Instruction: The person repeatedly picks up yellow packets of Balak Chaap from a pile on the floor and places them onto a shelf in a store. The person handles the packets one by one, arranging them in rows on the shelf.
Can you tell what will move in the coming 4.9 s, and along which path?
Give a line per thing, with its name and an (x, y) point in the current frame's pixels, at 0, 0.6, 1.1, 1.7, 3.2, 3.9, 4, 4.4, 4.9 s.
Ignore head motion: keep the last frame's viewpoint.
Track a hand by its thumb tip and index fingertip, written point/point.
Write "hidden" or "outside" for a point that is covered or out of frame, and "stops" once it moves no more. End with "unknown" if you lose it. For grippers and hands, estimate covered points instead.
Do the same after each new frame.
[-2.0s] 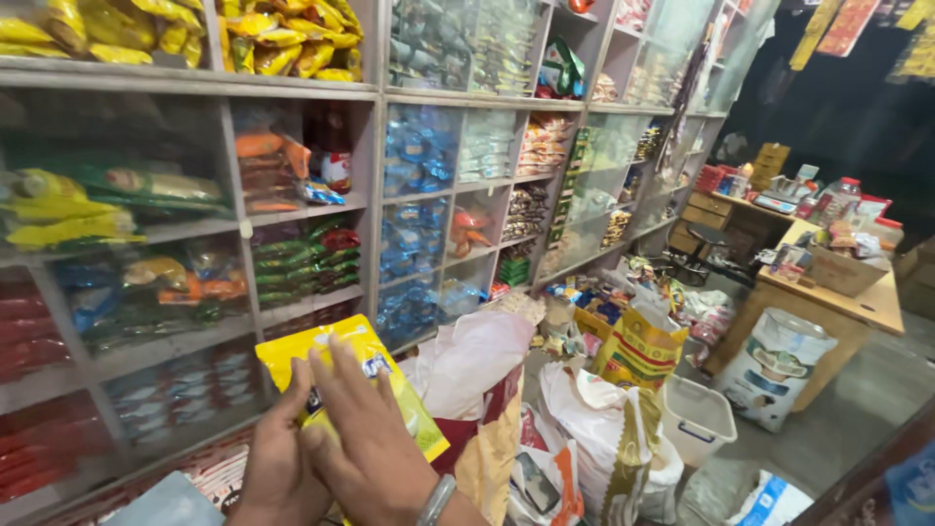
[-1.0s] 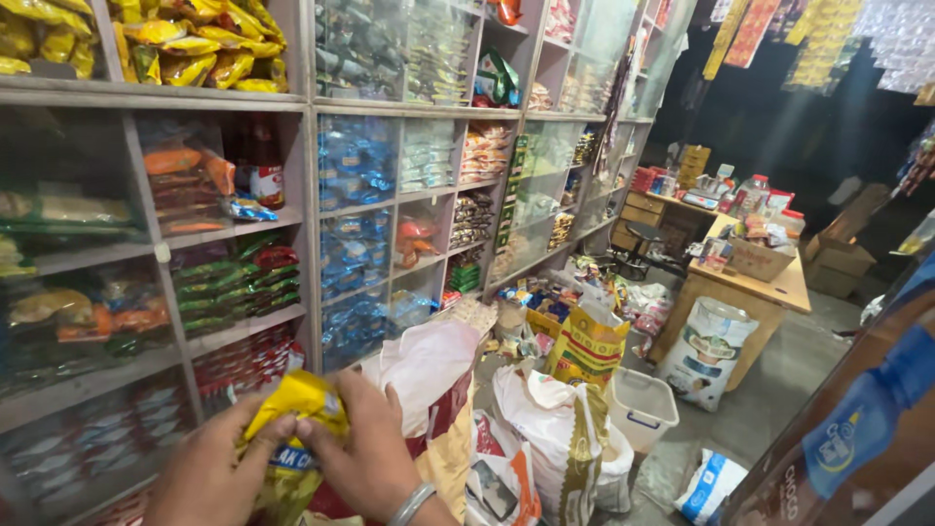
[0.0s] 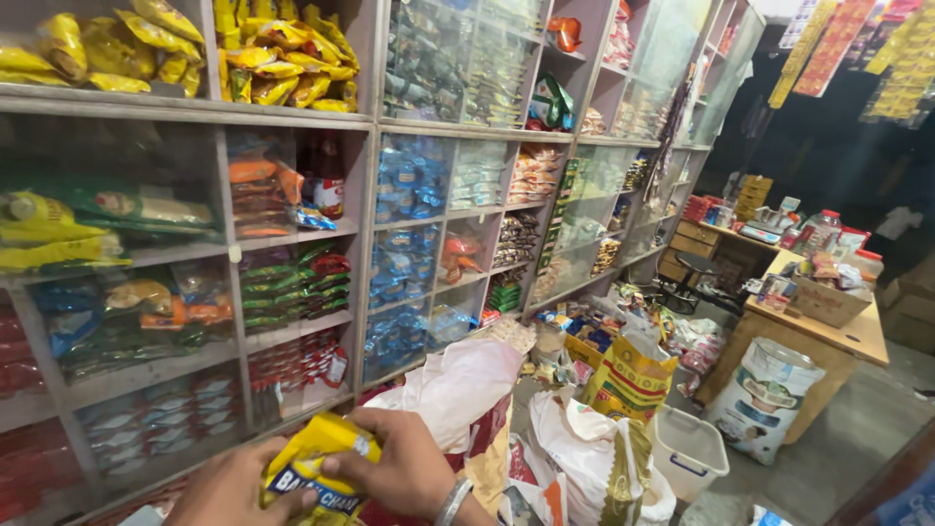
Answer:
yellow Balak Chaap packet: (321, 475) (309, 463) outside outside hidden hidden hidden hidden hidden
left hand: (310, 497)/(300, 449) (295, 458)/(283, 444) (115, 524)/outside outside unknown
right hand: (329, 461)/(335, 441) (333, 438)/(356, 404) outside outside unknown

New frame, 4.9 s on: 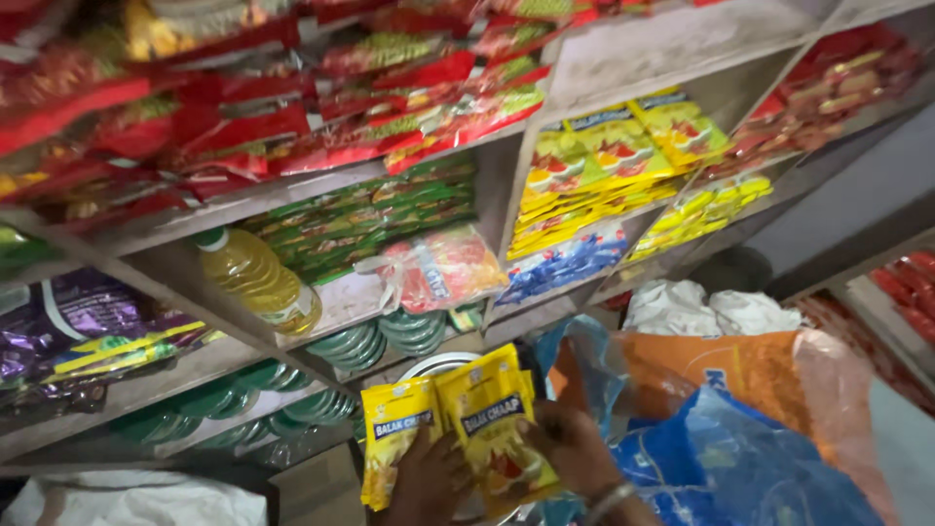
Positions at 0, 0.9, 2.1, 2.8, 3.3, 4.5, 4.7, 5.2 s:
yellow Balak Chaap packet: (497, 431) (629, 240) (625, 144) (626, 145) (626, 145) hidden hidden hidden
yellow Balak Chaap packet: (397, 438) hidden hidden (413, 443) hidden (609, 173) (604, 158) (626, 147)
yellow Balak Chaap packet: hidden hidden (484, 413) (483, 430) hidden (716, 128) (711, 127) (677, 139)
left hand: (435, 416)/(473, 416) (610, 273)/(612, 245) (447, 388)/(433, 378) (414, 456)/(396, 440) (472, 370)/(465, 352) (578, 156)/(566, 153) (576, 146)/(562, 130) (640, 153)/(604, 147)
right hand: (521, 430)/(532, 431) (685, 226)/(672, 226) (602, 184)/(616, 151) (491, 438)/(520, 412) (539, 357)/(545, 342) (638, 113)/(640, 85) (626, 116)/(636, 85) (651, 125)/(649, 104)

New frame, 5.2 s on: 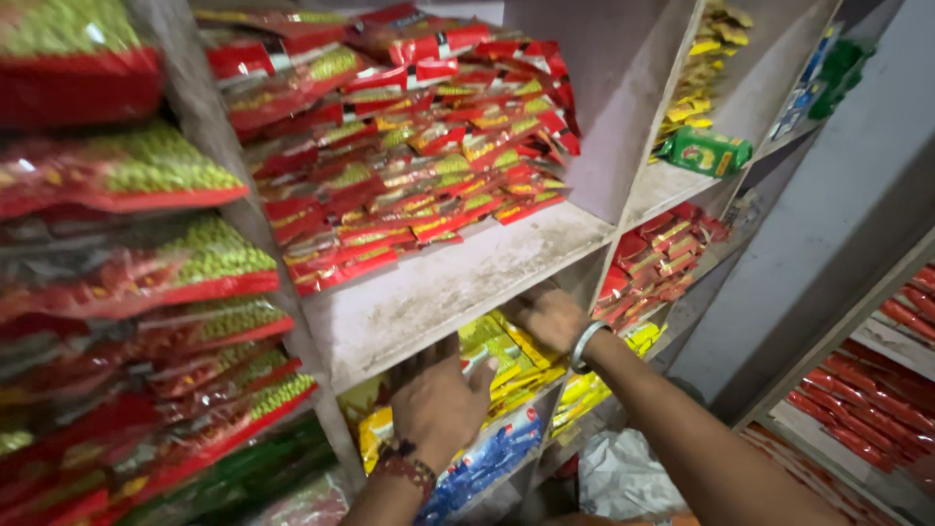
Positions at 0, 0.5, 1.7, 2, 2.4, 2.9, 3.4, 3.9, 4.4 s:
yellow Balak Chaap packet: hidden hidden outside outside outside outside (463, 472) (408, 402) (392, 386)
yellow Balak Chaap packet: hidden hidden outside outside outside outside (575, 425) (499, 336) (474, 343)
left hand: (490, 361)/(458, 353) (503, 354)/(460, 309) outside outside outside outside (433, 483)/(421, 450) (433, 472)/(376, 401) (422, 408)/(395, 356)
right hand: (510, 312)/(508, 290) (496, 318)/(493, 292) outside outside outside outside (592, 423)/(582, 380) (511, 314)/(518, 282) (496, 313)/(499, 289)

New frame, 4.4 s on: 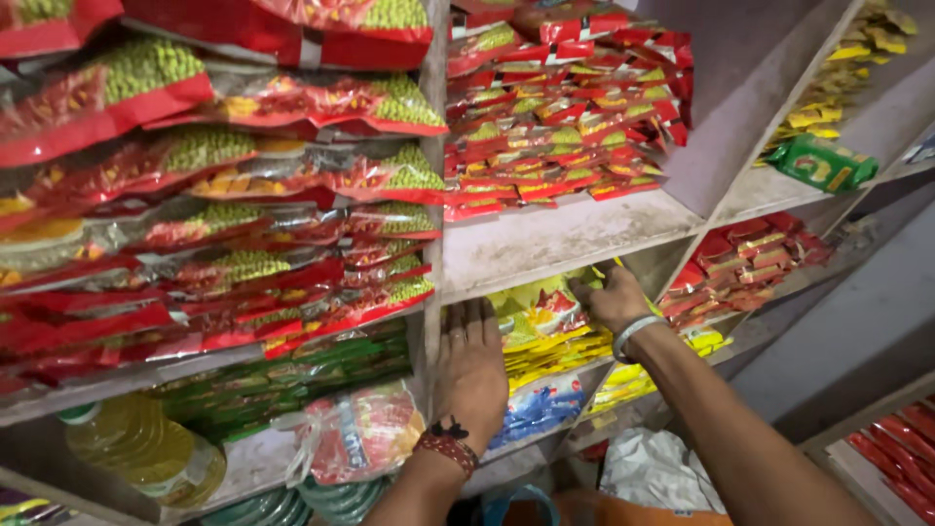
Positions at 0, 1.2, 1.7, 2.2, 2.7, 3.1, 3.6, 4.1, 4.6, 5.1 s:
left hand: (494, 347)/(479, 299) (516, 317)/(481, 284) (533, 351)/(514, 314) outside outside outside outside outside outside outside
right hand: (569, 285)/(575, 264) (523, 290)/(533, 261) (577, 337)/(572, 321) outside outside outside outside outside outside outside

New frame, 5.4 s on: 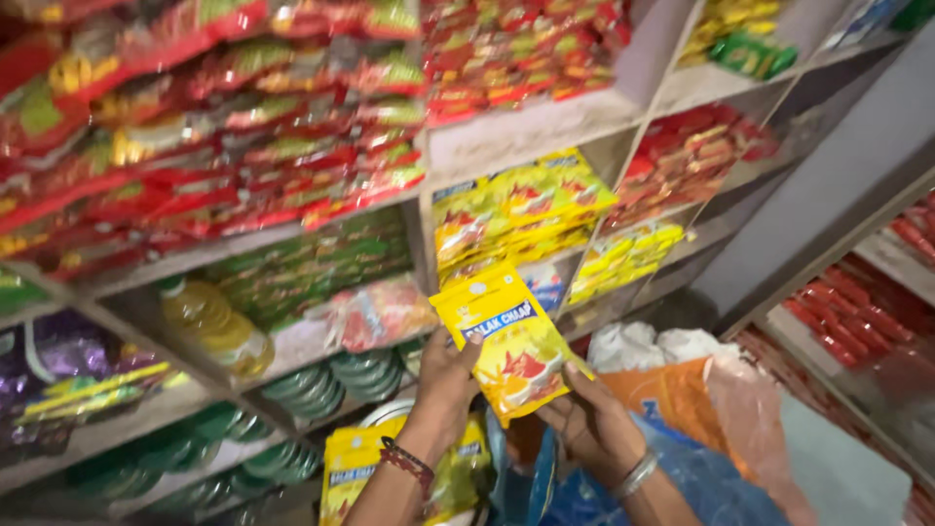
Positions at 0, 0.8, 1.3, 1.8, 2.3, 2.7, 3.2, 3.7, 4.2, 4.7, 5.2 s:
yellow Balak Chaap packet: (504, 342) (579, 191) (580, 194) (577, 192) stops
left hand: (477, 335)/(475, 321) (502, 272)/(482, 238) (505, 250)/(497, 222) (510, 224)/(488, 201) (520, 196)/(483, 180) (519, 202)/(489, 188) (504, 232)/(488, 215) (385, 450)/(374, 438) (353, 515)/(331, 507) (364, 502)/(347, 501) (366, 487)/(349, 483)
right hand: (567, 370)/(545, 351) (594, 192)/(593, 196) (592, 201)/(618, 208) (589, 195)/(611, 196) (540, 187)/(546, 167) (538, 187)/(544, 167) (538, 207)/(544, 183) (443, 451)/(452, 404) (434, 492)/(455, 458) (396, 510)/(404, 493) (402, 502)/(407, 485)

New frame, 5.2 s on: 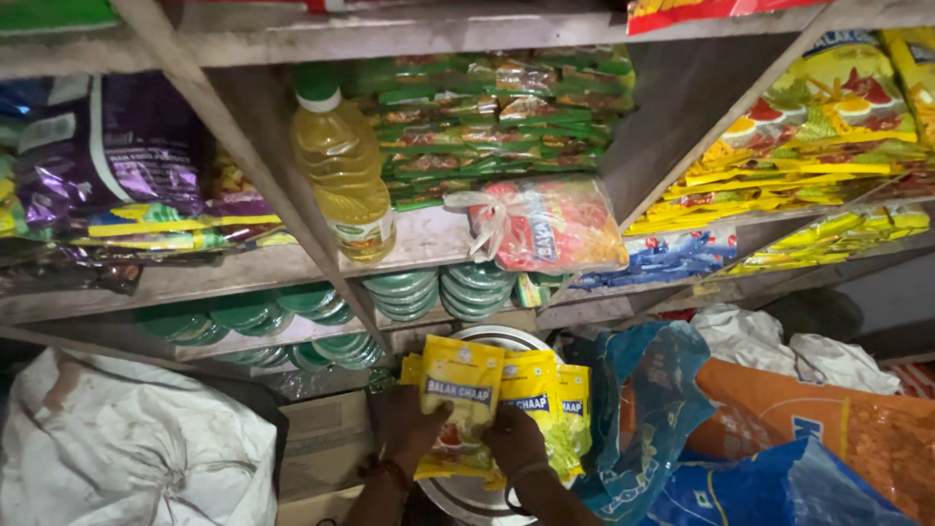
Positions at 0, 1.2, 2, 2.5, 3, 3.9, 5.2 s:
yellow Balak Chaap packet: (457, 402) (733, 327) (743, 119) (743, 120) (815, 83) stops
yellow Balak Chaap packet: (446, 453) (616, 288) (563, 314) (593, 315) (771, 293) (798, 122) (865, 98)
left hand: (451, 407)/(430, 395) (658, 305)/(661, 295) (566, 288)/(562, 281) (576, 299)/(572, 288) (731, 268)/(733, 237) (838, 184)/(851, 73) (637, 352)/(626, 311)
right hand: (484, 433)/(489, 415) (769, 338)/(752, 313) (756, 88)/(763, 59) (703, 106)/(700, 95) (915, 261)/(834, 245) (825, 90)/(845, 54) (668, 355)/(682, 314)

